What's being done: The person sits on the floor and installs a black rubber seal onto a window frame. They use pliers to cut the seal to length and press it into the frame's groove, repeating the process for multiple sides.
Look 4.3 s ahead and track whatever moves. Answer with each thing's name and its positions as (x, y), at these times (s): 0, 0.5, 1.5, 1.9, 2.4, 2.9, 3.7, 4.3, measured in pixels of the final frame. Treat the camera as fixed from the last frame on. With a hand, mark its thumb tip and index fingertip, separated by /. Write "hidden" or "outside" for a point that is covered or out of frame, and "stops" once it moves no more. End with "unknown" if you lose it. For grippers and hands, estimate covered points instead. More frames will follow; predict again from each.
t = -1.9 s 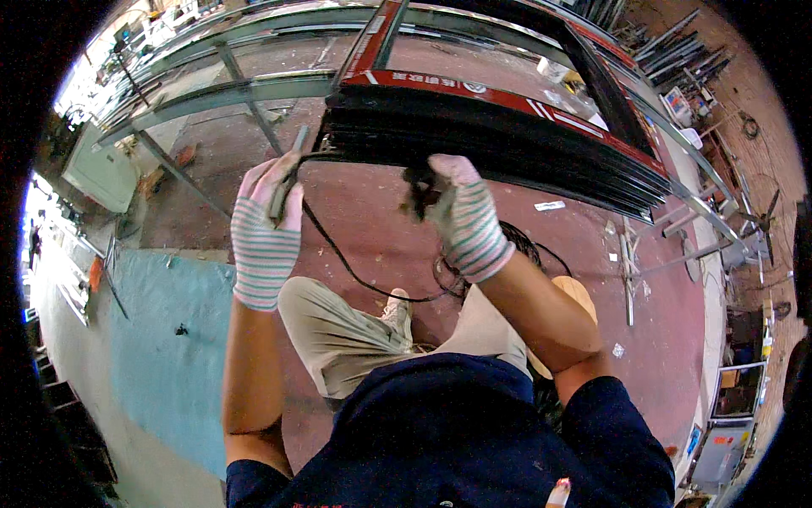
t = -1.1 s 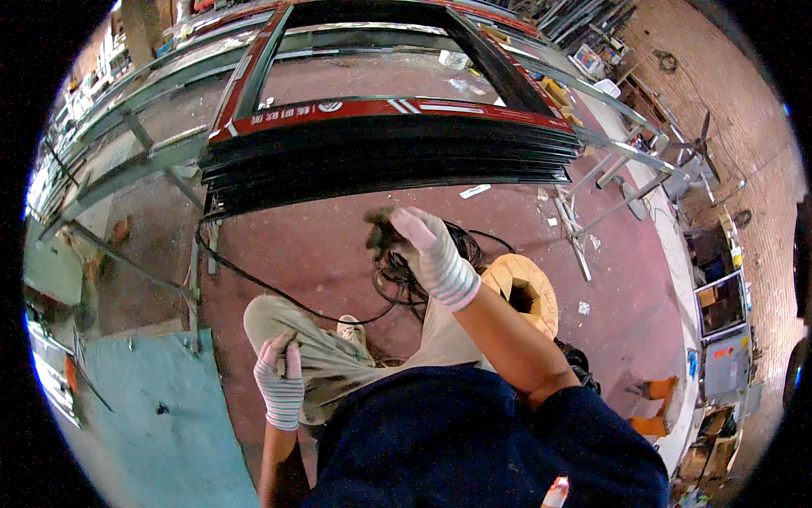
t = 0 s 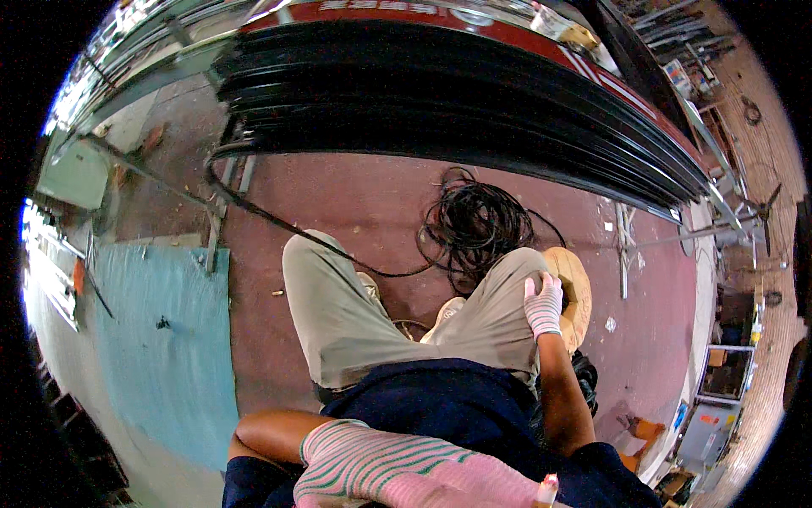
black window frame with red tape: (463, 89) (463, 89) (463, 89) (463, 89) (463, 89) (564, 132) (498, 105) (481, 60)
red-handled cutting pliers: hidden (412, 143) (412, 143) (412, 143) (444, 209) (469, 268) (455, 275) (439, 271)
cigarette: (547, 490) (230, 316) hidden hidden hidden hidden hidden hidden
left hand: (340, 506)/outside (274, 302)/(257, 273) (338, 368)/(336, 356) (270, 352)/(268, 343) (298, 311)/(299, 291) (528, 177)/(527, 152) (381, 139)/(378, 131) (321, 132)/(343, 125)
right hand: (530, 281)/(545, 273) (509, 263)/(523, 249) (489, 248)/(500, 234) (488, 164)/(490, 147) (404, 220)/(401, 212) (426, 254)/(422, 266) (435, 263)/(433, 265) (438, 266)/(433, 266)

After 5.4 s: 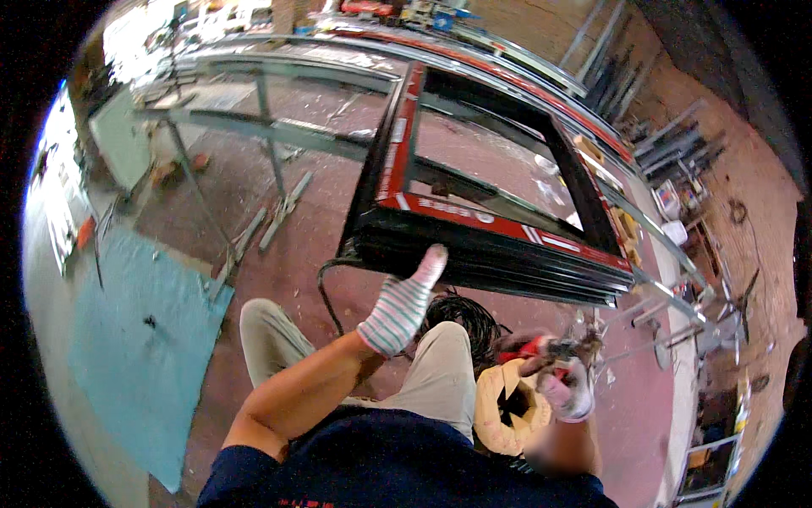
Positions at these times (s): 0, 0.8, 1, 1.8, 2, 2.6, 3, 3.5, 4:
black window frame with red tape: (482, 210) (448, 224) stops
long black rubber seal strip: (325, 295) (351, 286) (358, 284) (315, 273) (312, 270) (307, 267) stops
red-handled cutting pliers: (548, 351) (453, 149) (376, 158) (335, 222) (337, 231) (341, 243) (342, 245) (347, 237) (342, 229)
left hand: (425, 255)/(441, 283) (328, 284)/(354, 277) (326, 278)/(347, 277) (326, 274)/(331, 267) (323, 275)/(331, 266) (324, 282)/(331, 266) (329, 285)/(330, 262) (328, 285)/(327, 264) (318, 268)/(330, 268)
right hand: (539, 382)/(529, 353) (477, 169)/(464, 125) (405, 154)/(383, 138) (370, 175)/(345, 203) (368, 180)/(333, 209) (370, 188)/(338, 218) (369, 189)/(340, 213) (371, 186)/(351, 189) (355, 174)/(332, 171)

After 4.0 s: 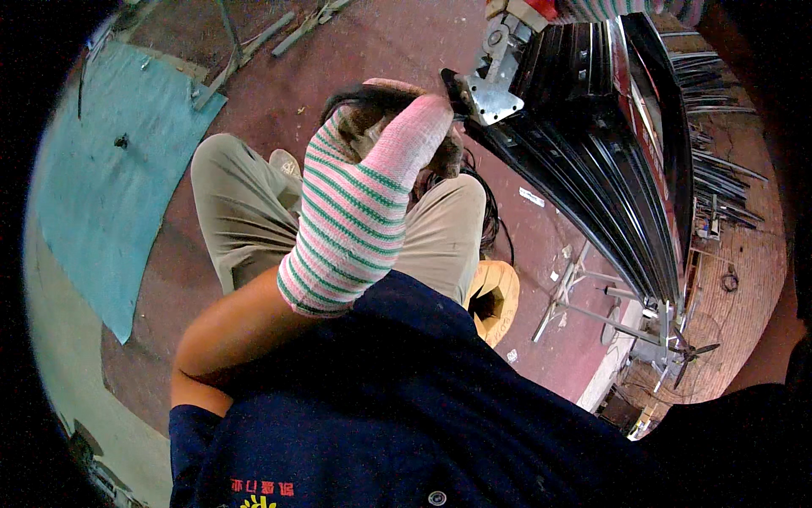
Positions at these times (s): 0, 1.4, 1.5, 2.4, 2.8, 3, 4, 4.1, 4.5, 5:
black window frame with red tape: (603, 140) (610, 123) (618, 125) (635, 140) (630, 142) (626, 139) (589, 129) (592, 124) (594, 122) (587, 118)
long black rubber seal strip: (368, 93) (398, 126) (403, 124) (377, 141) (371, 144) (376, 147) (399, 159) (399, 157) (399, 129) (433, 49)
red-handled cutting pliers: (497, 66) (615, 10) (641, 29) (523, 88) (494, 107) (494, 105) hidden hidden hidden hidden
left hand: (416, 107)/(433, 114) (482, 129)/(490, 128) (493, 133)/(501, 130) (498, 143)/(501, 155) (492, 151)/(494, 145) (507, 163)/(511, 153) (498, 153)/(502, 158) (487, 147)/(497, 164) (382, 70)/(396, 91) (478, 79)/(468, 60)
right hand: (539, 2)/outside (647, 38)/(645, 25) (680, 68)/(675, 63) (503, 192)/(509, 182) (500, 169)/(511, 161) (495, 181)/(509, 170) (530, 183)/(501, 168) (545, 178)/(494, 181) (538, 170)/(503, 218) (535, 168)/(495, 199)

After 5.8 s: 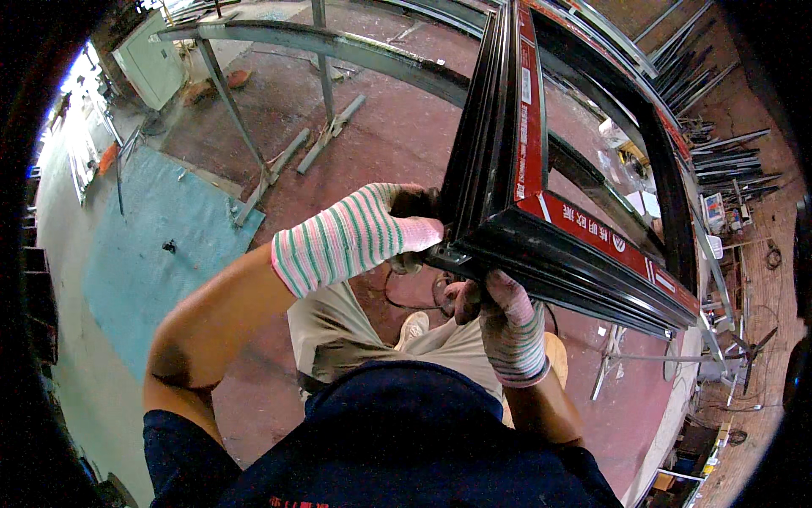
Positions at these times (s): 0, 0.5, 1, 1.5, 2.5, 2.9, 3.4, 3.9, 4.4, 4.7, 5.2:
black window frame with red tape: (558, 197) (553, 206) (593, 224) (604, 209) (518, 148) stops
long black rubber seal strip: (425, 199) (424, 216) (526, 331) (522, 350) (588, 317) (584, 295) (614, 277) (606, 268) (603, 266) stops
left hand: (439, 237)/(445, 229) (451, 256)/(458, 248) (552, 341)/(538, 325) (572, 144)/(593, 103) (567, 286)/(586, 254) (559, 311)/(550, 302) (606, 274)/(600, 256) (594, 270)/(586, 253) (607, 272)/(609, 252) (606, 274)/(603, 259) (606, 272)/(605, 259)
right hand: (496, 270)/(467, 271) (504, 277)/(475, 262) (615, 358)/(607, 324) (640, 362)/(630, 342) (591, 323)/(586, 306) (624, 307)/(607, 297) (645, 299)/(634, 299) (641, 295)/(628, 295) (631, 283)/(615, 289) (626, 282)/(610, 283) (624, 277)/(607, 278)

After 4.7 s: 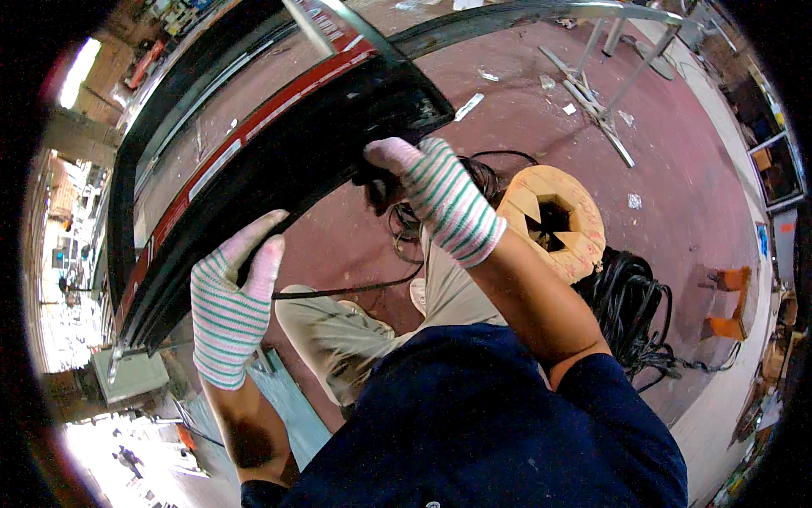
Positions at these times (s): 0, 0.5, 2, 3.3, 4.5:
long black rubber seal strip: (324, 188) (316, 193) (344, 175) (252, 274) (208, 333)
left hand: (276, 241)/(277, 219) (276, 239)/(277, 217) (279, 236)/(279, 210) (225, 329)/(212, 297) (146, 342)/(160, 335)
right hand: (371, 149)/(368, 170) (355, 156)/(351, 179) (435, 93)/(426, 113) (368, 154)/(360, 178) (345, 165)/(345, 174)

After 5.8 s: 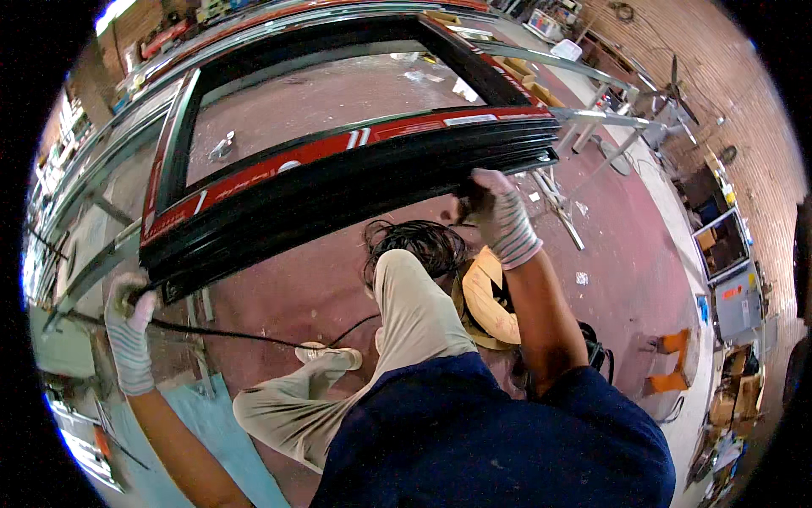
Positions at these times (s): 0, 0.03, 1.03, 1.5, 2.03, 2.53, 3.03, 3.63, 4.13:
long black rubber seal strip: (228, 334) (233, 332) (249, 335) (240, 332) (234, 330) (243, 324) (244, 324) (233, 326) (246, 332)
left hand: (143, 293)/(136, 283) (144, 293)/(138, 283) (158, 308)/(155, 300) (160, 308)/(158, 299) stops
right hand: (483, 169)/(469, 178) (480, 170)/(468, 181) (436, 180)/(425, 196) (420, 185)/(410, 197) (398, 192)/(388, 203) (405, 192)/(395, 199) (450, 182)/(436, 185) (376, 206)/(360, 215) (343, 211)/(332, 219)

